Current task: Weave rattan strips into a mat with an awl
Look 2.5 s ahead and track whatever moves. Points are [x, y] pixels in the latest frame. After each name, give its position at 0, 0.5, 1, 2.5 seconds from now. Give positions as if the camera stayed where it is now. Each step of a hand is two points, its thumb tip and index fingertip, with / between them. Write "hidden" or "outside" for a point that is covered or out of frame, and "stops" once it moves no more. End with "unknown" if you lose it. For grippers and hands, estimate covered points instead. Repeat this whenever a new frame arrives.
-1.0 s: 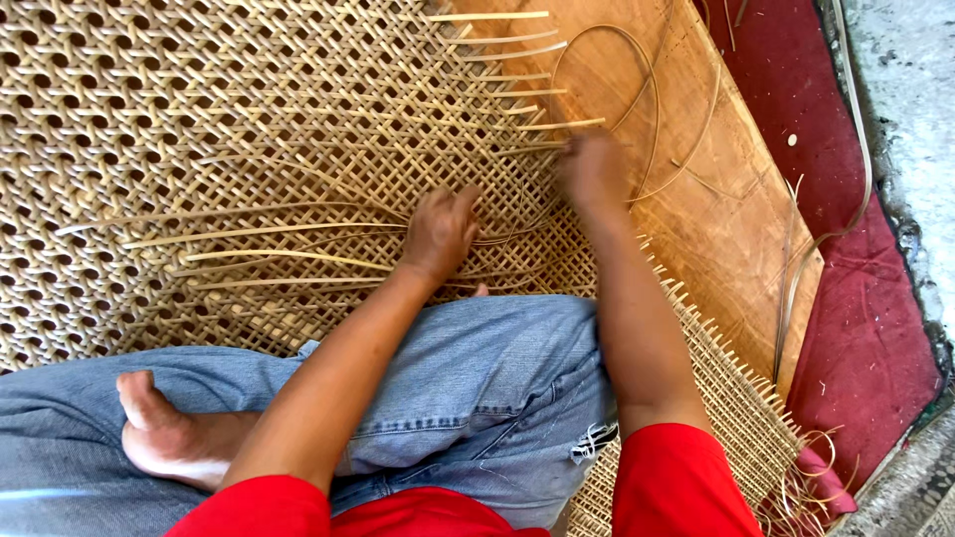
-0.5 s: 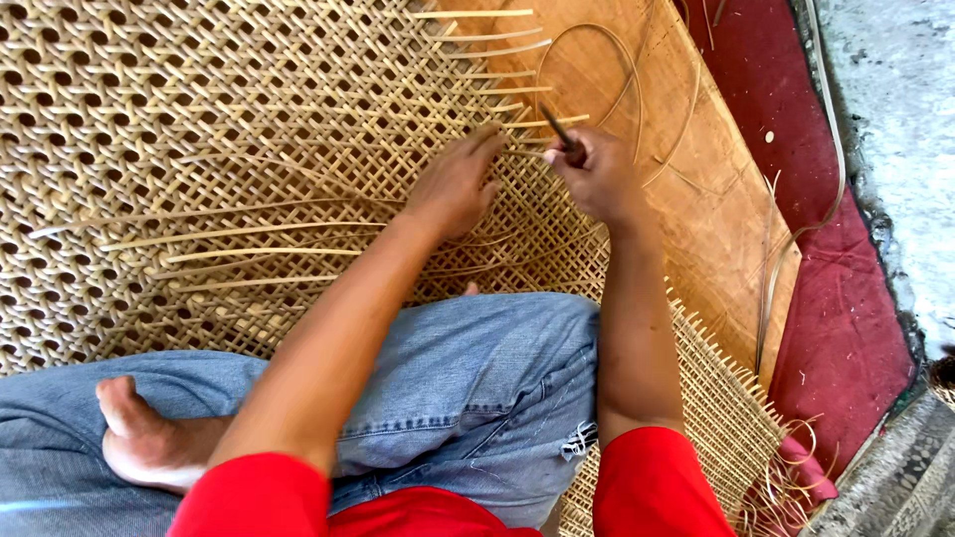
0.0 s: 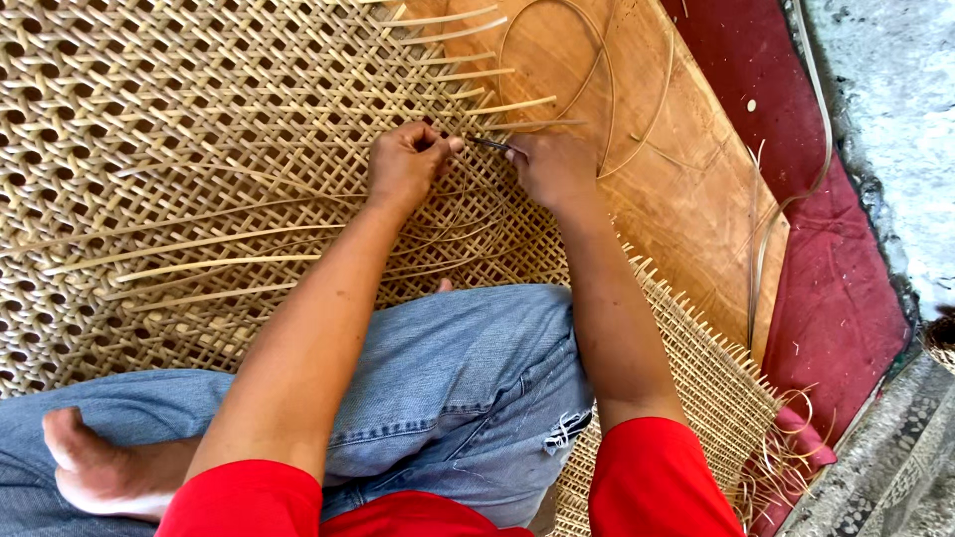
awl with dark wooden handle: [501, 146] [505, 148] [545, 129] [538, 139]
thin rattan strip: [475, 133] [464, 167] [463, 169] [465, 156]
left hand: [463, 150]/[451, 155] [457, 152]/[448, 166] [451, 154]/[441, 163] [446, 164]/[443, 167]
right hand: [512, 152]/[510, 152] [499, 148]/[519, 157] [482, 135]/[526, 145] [500, 134]/[520, 144]

